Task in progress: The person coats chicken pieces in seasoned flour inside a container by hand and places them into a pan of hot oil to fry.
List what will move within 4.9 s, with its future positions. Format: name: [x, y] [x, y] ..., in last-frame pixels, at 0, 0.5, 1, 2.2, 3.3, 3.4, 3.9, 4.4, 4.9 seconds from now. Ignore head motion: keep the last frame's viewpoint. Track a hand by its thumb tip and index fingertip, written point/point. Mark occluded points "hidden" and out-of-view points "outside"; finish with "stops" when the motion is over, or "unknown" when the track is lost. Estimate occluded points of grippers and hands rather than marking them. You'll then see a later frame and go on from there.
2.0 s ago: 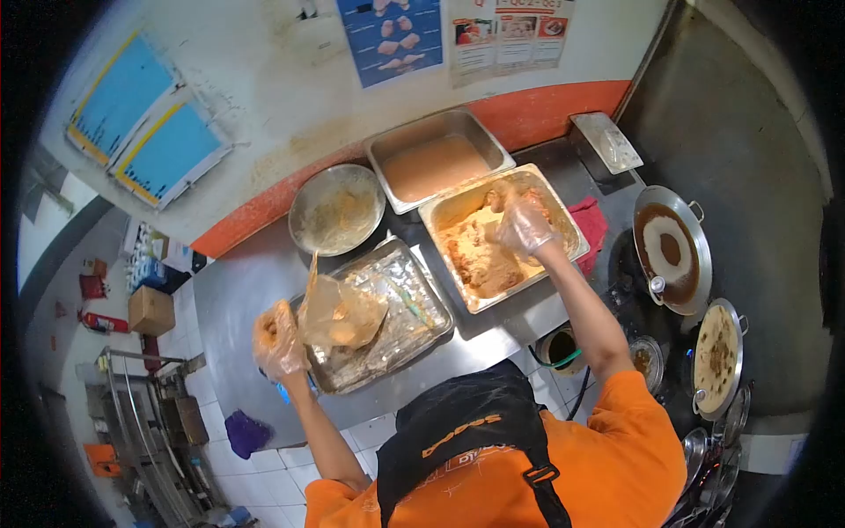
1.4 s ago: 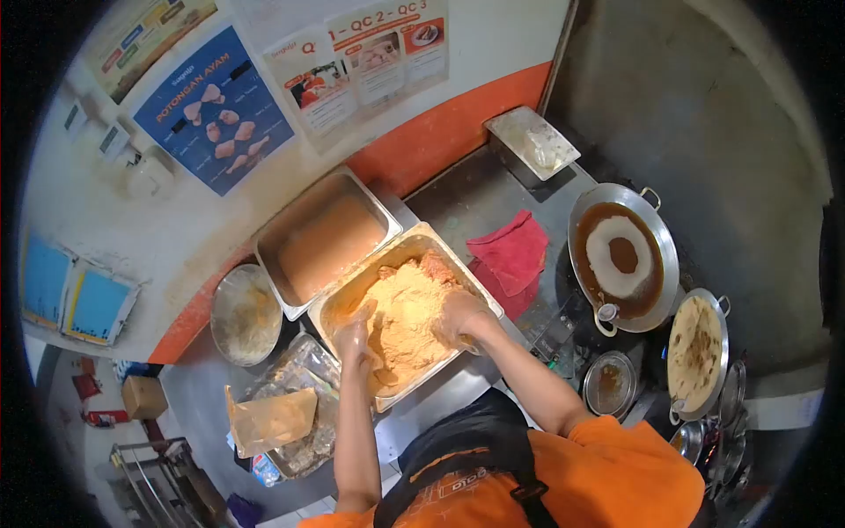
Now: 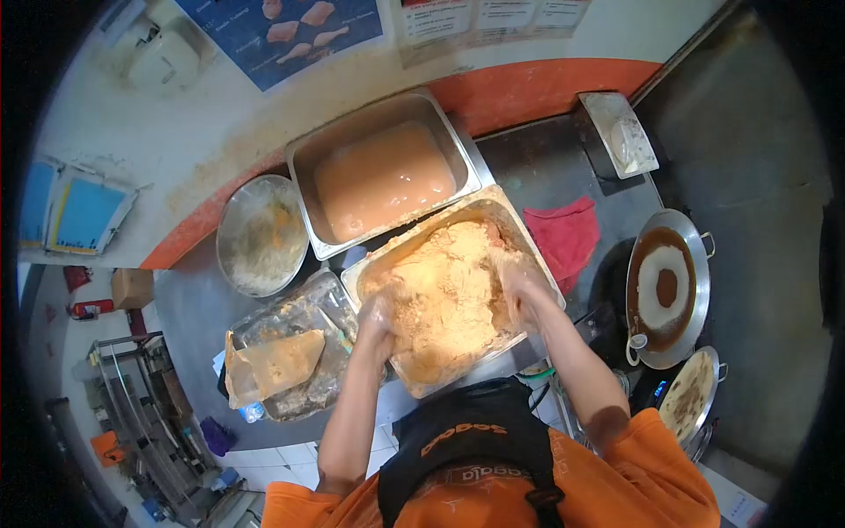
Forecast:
batch of floured chicken pieces: [449, 293] [449, 287] [458, 276] [441, 292] [435, 287] [438, 294] [439, 290] [440, 290] [426, 295]
left hand: [401, 292]/[406, 290] [411, 287]/[417, 284] [431, 285]/[449, 284] [384, 284]/[412, 278] [394, 291]/[418, 284] [379, 284]/[401, 281] [409, 272]/[415, 277] [422, 251]/[428, 257] [388, 328]/[414, 314]
right hand: [493, 267]/[494, 265] [452, 326]/[459, 317] [455, 281]/[461, 291] [469, 282]/[468, 283] [453, 293]/[455, 281] [476, 278]/[473, 278] [457, 294]/[460, 286] [455, 263]/[460, 251] [456, 275]/[463, 254]

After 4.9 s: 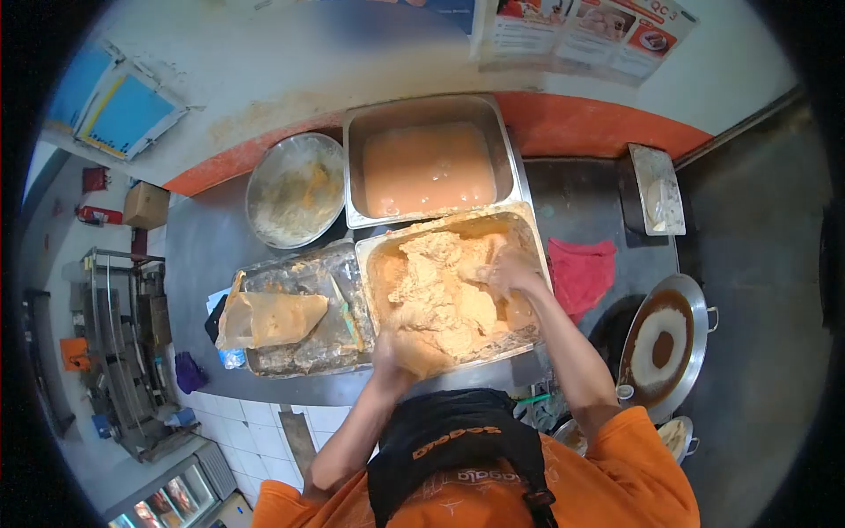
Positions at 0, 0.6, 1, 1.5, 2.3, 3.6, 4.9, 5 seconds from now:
batch of floured chicken pieces: [442, 290] [450, 289] [449, 285] [457, 291] [452, 286] [457, 286] [460, 287] [465, 288]
left hand: [401, 309]/[428, 304] [413, 293]/[427, 288] [422, 274]/[438, 272] [425, 270]/[448, 269] [418, 288]/[424, 284] [412, 298]/[431, 290] [406, 304]/[421, 298] [403, 289]/[426, 286]
right hand: [476, 279]/[486, 262] [490, 290]/[496, 280] [459, 281]/[471, 269] [462, 275]/[468, 273] [457, 289]/[489, 284] [509, 280]/[516, 272] [521, 299]/[524, 281] [520, 299]/[521, 276]

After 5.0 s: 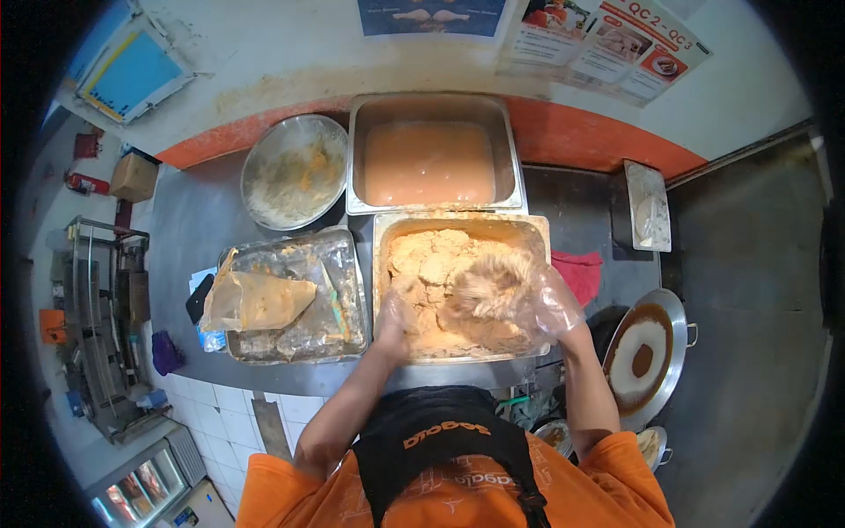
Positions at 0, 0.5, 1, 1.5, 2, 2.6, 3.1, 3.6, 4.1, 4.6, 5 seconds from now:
batch of floured chicken pieces: [462, 284] [449, 282] [452, 287] [455, 288] [455, 283] [449, 282] [454, 287] [446, 272] [455, 288] [442, 283] [445, 287]
left hand: [400, 281]/[421, 279] [422, 260]/[447, 263] [425, 255]/[440, 259] [412, 270]/[437, 268] [415, 273]/[435, 269] [428, 265]/[445, 265] [416, 233]/[423, 240] [436, 297]/[425, 292] [432, 275]/[437, 278] [414, 293]/[427, 291] [416, 252]/[443, 259]
right hand: [516, 298]/[518, 277] [461, 286]/[464, 268] [463, 263]/[457, 265] [489, 287]/[500, 287] [470, 296]/[476, 271] [476, 291]/[499, 299] [488, 250]/[492, 254] [467, 298]/[472, 290] [479, 278]/[495, 279] [466, 284]/[468, 270] [462, 273]/[467, 269]

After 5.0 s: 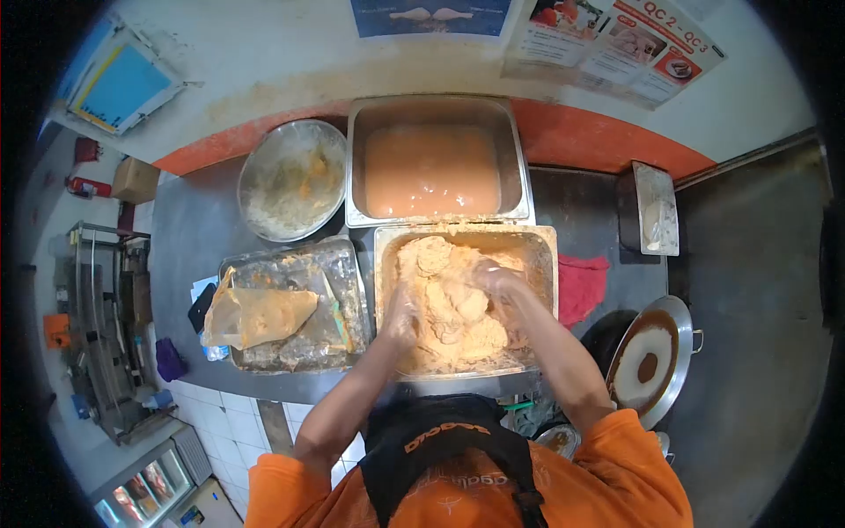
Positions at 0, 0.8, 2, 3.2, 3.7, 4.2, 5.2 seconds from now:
rectangular steel container of seasoned flour: [465, 300] [446, 317] [460, 325] stops
batch of floured chicken pieces: [449, 298] [443, 314] [443, 314] [453, 301] [444, 307] [438, 307] [458, 304]
left hand: [419, 267]/[446, 273] [405, 326]/[409, 333] [395, 299]/[429, 298] [459, 270]/[456, 276] [403, 340]/[416, 337] [404, 294]/[428, 293] [403, 305]/[434, 307]
right hand: [466, 283]/[472, 279] [492, 349]/[498, 342] [472, 351]/[487, 335] [476, 291]/[470, 293] [482, 289]/[490, 281] [451, 312]/[459, 298] [484, 339]/[495, 328]

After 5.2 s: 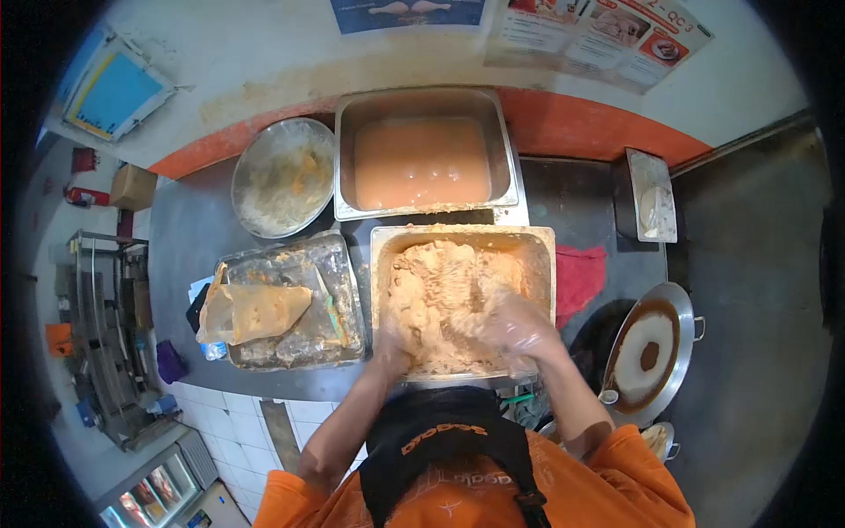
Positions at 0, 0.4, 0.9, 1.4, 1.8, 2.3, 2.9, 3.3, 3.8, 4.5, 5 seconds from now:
rectangular steel container of seasoned flour: [462, 301] [442, 308] [460, 299] stops
batch of floured chicken pieces: [449, 293] [438, 295] [420, 303] [448, 301] [440, 305] [454, 301] [446, 302] [453, 302] [453, 294] [448, 300] [437, 292]
left hand: [395, 297]/[426, 298] [407, 321]/[417, 309] [386, 308]/[403, 297] [417, 292]/[432, 290] [390, 302]/[416, 300] [428, 291]/[449, 290] [416, 289]/[428, 290] [416, 280]/[429, 285] [443, 254]/[438, 259] [413, 308]/[430, 301] [406, 290]/[430, 288]
right hand: [473, 326]/[485, 315] [496, 235]/[496, 230] [393, 267]/[398, 266] [461, 298]/[467, 288] [472, 326]/[487, 302] [477, 315]/[489, 307] [465, 315]/[474, 315] [499, 299]/[507, 307] [477, 258]/[475, 262] [472, 289]/[476, 283] [456, 319]/[460, 299]

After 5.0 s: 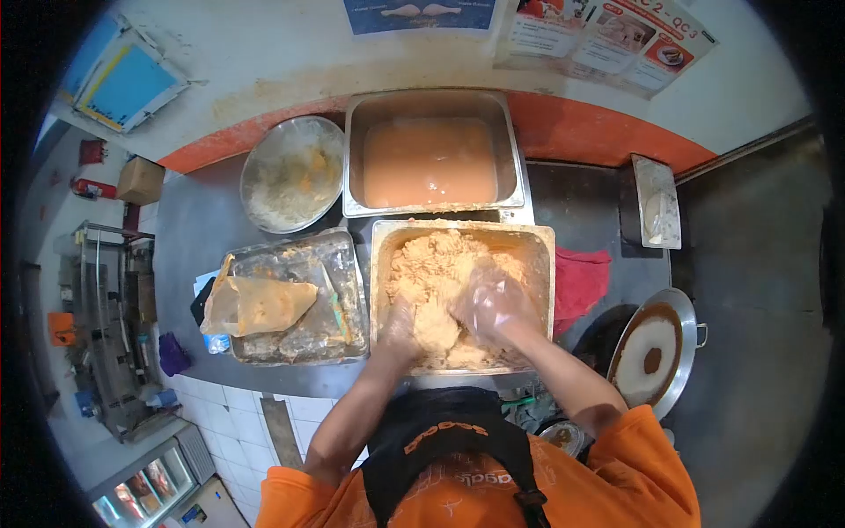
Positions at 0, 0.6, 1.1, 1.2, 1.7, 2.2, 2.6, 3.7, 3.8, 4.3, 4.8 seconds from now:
batch of floured chicken pieces: [442, 290] [450, 295] [464, 296] [463, 294] [455, 285] [459, 299] [452, 298] [464, 288] stops
left hand: [411, 288]/[435, 287] [425, 280]/[437, 285] [413, 278]/[429, 268] [426, 253]/[436, 250] [427, 317]/[432, 314] [421, 307]/[425, 292] [437, 286]/[451, 287] [411, 290]/[441, 292] [406, 287]/[438, 287] [437, 293]/[446, 289] [442, 292]/[449, 296]
right hand: [460, 318]/[465, 298] [447, 289]/[442, 282] [493, 265]/[493, 252] [504, 257]/[505, 252] [474, 343]/[475, 335] [489, 284]/[489, 275] [460, 309]/[463, 303] [497, 304]/[498, 295] [505, 302]/[510, 285] [475, 293]/[483, 285] [500, 332]/[509, 325]

